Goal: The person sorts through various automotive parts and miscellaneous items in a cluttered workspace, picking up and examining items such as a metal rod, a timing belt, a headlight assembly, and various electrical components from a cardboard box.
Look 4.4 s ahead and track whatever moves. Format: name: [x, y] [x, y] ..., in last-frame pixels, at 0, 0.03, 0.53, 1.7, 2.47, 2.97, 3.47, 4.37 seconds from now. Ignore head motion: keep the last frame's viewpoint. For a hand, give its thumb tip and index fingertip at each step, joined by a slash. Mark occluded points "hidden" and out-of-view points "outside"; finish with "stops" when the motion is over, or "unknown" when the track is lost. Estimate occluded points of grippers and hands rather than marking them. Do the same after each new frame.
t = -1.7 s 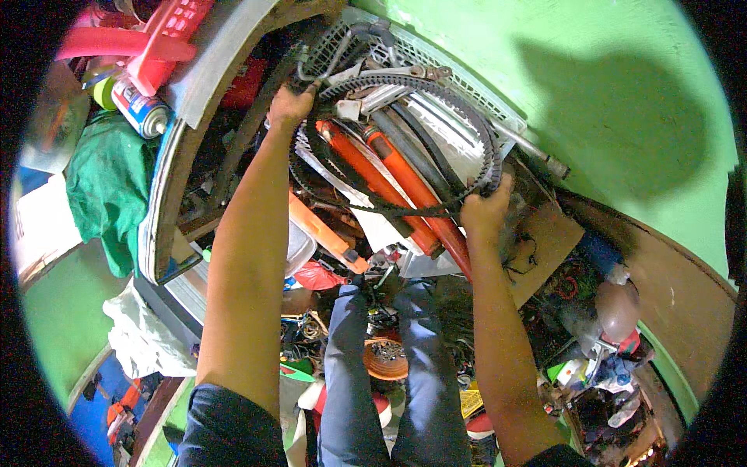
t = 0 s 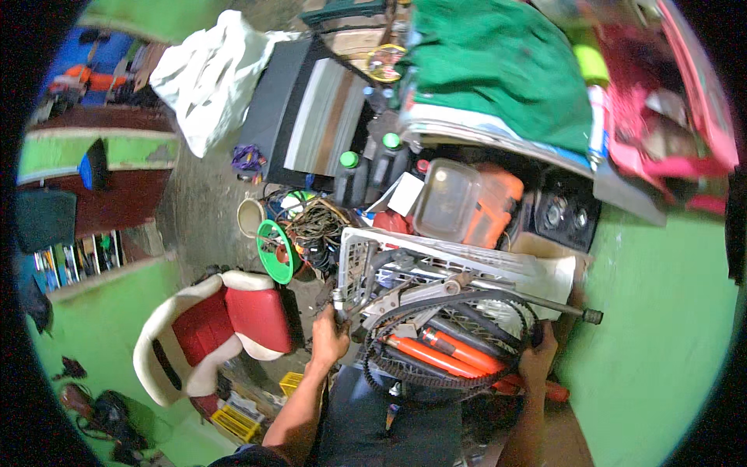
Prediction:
white plastic basket with tools and belts: [441, 313] [433, 310] [330, 242] [312, 210] [314, 203] stops
folded white sack: [546, 286] [546, 286] [546, 286] [546, 286] [546, 286] [538, 296] [503, 375] [509, 353]
small clear plastic container: hidden hidden hidden hidden hidden hidden [488, 276] [514, 264]
left hand: [347, 322]/[338, 317] [341, 322]/[331, 318] [276, 288]/[269, 288] [299, 277]/[291, 271] [457, 294]/[461, 284] [501, 283]/[521, 252] [477, 297]/[481, 258] [477, 344]/[484, 318]
right hand: [526, 336]/[533, 328] [523, 330]/[528, 324] [396, 202]/[396, 191] [344, 225]/[351, 195] [497, 330]/[512, 327] [504, 299]/[525, 313] [466, 385]/[470, 391] [479, 376]/[485, 368]

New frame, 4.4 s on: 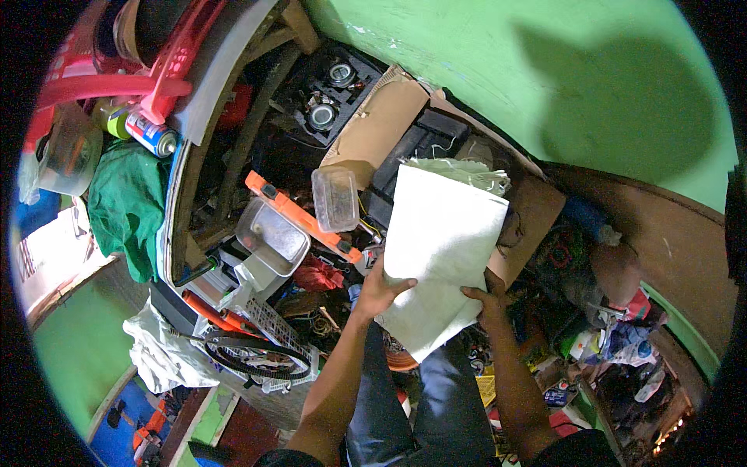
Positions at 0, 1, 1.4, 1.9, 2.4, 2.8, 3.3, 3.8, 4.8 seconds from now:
folded white sack: [441, 251] [265, 222] [244, 194] stops
black plastic tool tray: [418, 149] [418, 149] [418, 149] [415, 169] [411, 230] [411, 260] [315, 258] [272, 234] [268, 234]
clear headlight cover: [481, 158] [481, 158] [481, 158] [481, 158] [481, 158] [481, 158] [481, 158] [481, 158] [468, 193]
left hand: [415, 278]/[398, 250] [239, 255]/[217, 238] [347, 264]/[325, 240] [391, 209]/[386, 207] [367, 282]/[369, 275] [345, 296]/[335, 287] [273, 316]/[255, 309] [283, 286]/[267, 274] [418, 209]/[396, 206]
right hand: [464, 289]/[471, 265] [296, 258]/[315, 233] [403, 232]/[406, 219] [410, 203]/[418, 178] [466, 193]/[489, 186] [482, 257]/[483, 254] [394, 251]/[404, 224] [361, 248]/[372, 218] [472, 200]/[497, 195]

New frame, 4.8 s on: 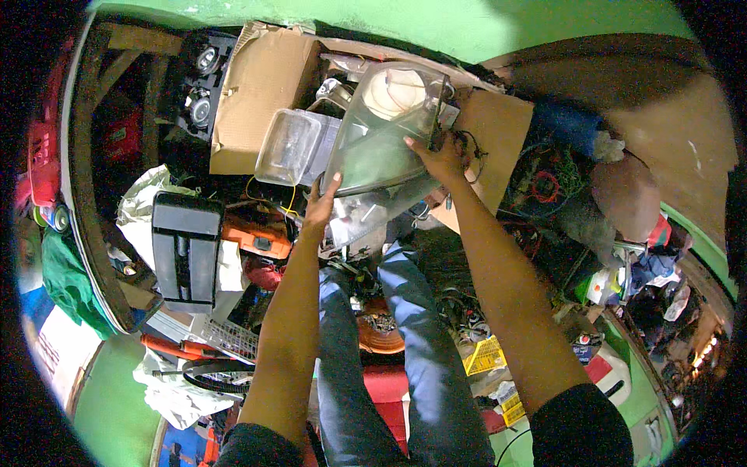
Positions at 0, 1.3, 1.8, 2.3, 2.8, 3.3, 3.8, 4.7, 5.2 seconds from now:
clear headlight cover: [385, 134] [166, 283] [187, 386] [192, 371] [186, 379] stops
crumpled clear plastic bag: hidden hidden hidden hidden hidden [394, 170] [394, 170] [409, 111] [387, 88]
left hand: [339, 173]/[322, 176] [171, 378]/[164, 343] [241, 445]/[236, 423] [239, 398]/[232, 398] [210, 407]/[198, 403] [288, 315]/[271, 291] [383, 184]/[368, 165] [393, 137]/[394, 135] [332, 162]/[302, 142]
right hand: [406, 142]/[444, 127] [224, 306]/[227, 246] [209, 398]/[191, 368] [203, 369]/[186, 348] [221, 368]/[204, 340] [388, 284]/[410, 249] [413, 175]/[453, 165] [431, 118]/[429, 112] [418, 160]/[431, 139]

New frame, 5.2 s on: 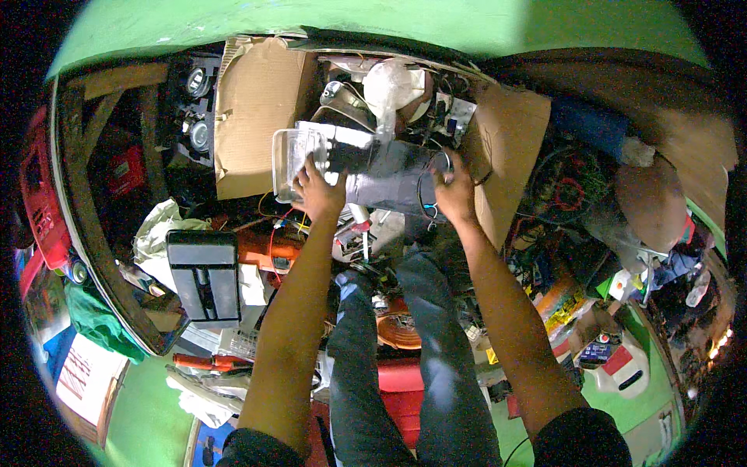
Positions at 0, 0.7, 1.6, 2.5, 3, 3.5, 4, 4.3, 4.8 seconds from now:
small clear plastic container: [299, 165] [342, 98] [341, 90] [341, 90] [341, 90] [341, 90] [341, 90] [349, 82] [352, 82]
large cardboard box: [379, 128] [379, 128] [379, 132] [375, 144] [375, 143] [379, 145] stops
thin white cable: [437, 152] [426, 147] [420, 173] [470, 186] [407, 142] stops
left hand: [344, 172]/[310, 153] [362, 147]/[359, 127] [388, 249]/[379, 227] [354, 271]/[359, 253] [355, 263]/[363, 240] [358, 257]/[370, 234] [356, 155]/[334, 120] [366, 137]/[352, 92] [360, 196]/[335, 151]
right hand: [435, 165]/[447, 142] [432, 150]/[430, 158] [456, 224]/[458, 223] [520, 240]/[505, 229] [439, 236]/[444, 209] [455, 244]/[459, 225] [418, 131]/[423, 102] [427, 122]/[425, 95] [410, 131]/[410, 102]

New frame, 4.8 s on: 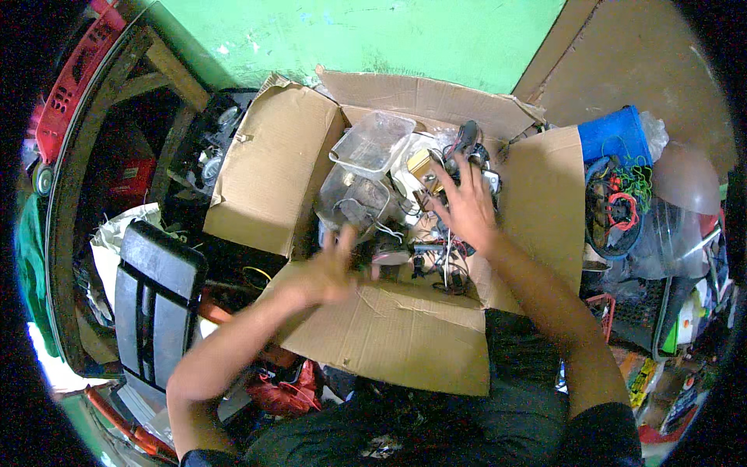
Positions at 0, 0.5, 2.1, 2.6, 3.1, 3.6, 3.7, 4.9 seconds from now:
small clear plastic container: [372, 142] [335, 211] [353, 180] [332, 199] [383, 152] [374, 154] stops
round white plastic disc: [416, 163] [416, 163] [425, 174] [423, 196] [475, 155] [460, 153] [462, 151] [470, 156]
white and purple carton: hidden [467, 224] [467, 224] [467, 224] [467, 224] [467, 224] [467, 224] [467, 204]
grimy translucent plastic tub: [353, 201] [362, 188] [341, 226] stops
left hand: [374, 274]/[348, 218] [378, 237]/[359, 204] [411, 183]/[408, 153] [408, 202]/[394, 172] [458, 149]/[452, 135] [427, 151]/[432, 136] [428, 156]/[428, 145] [449, 245]/[429, 210]
right hand: [433, 204]/[431, 162] [429, 210]/[424, 166] [438, 180]/[436, 147] [431, 197]/[435, 184] [494, 139]/[501, 133] [480, 163]/[479, 140] [481, 163]/[483, 137] [451, 195]/[467, 185]

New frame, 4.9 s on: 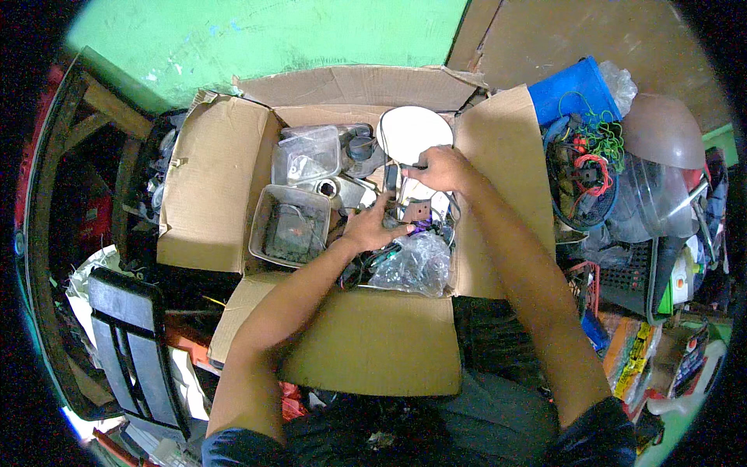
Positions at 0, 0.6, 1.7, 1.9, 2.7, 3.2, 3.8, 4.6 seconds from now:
crumpled clear plastic bag: [411, 263] [408, 268] [314, 175] [326, 182] [330, 160] [330, 160] [321, 146] [350, 123]
white and purple carton: [420, 189] [417, 180] [412, 166] [417, 181] stops
brown metal bracket: [416, 214] [403, 210] [287, 194] [271, 172] [267, 178] stops
black switch assembly with green buttons and wires: [379, 257] [379, 257] [379, 257] [379, 257] [369, 220] [334, 202] [445, 91] [429, 152]
left hand: [412, 233]/[388, 199] [398, 235]/[381, 203] [264, 171]/[269, 179] [281, 175]/[266, 175] [322, 192]/[315, 182] [355, 201]/[331, 156] [345, 155]/[343, 161] [414, 174]/[367, 151]
right hand: [407, 180]/[425, 167] [411, 174]/[430, 153] [417, 149]/[431, 132] [412, 233]/[401, 206] [403, 225]/[383, 196] [402, 141]/[391, 140] [477, 74]/[471, 68] [446, 155]/[435, 129]

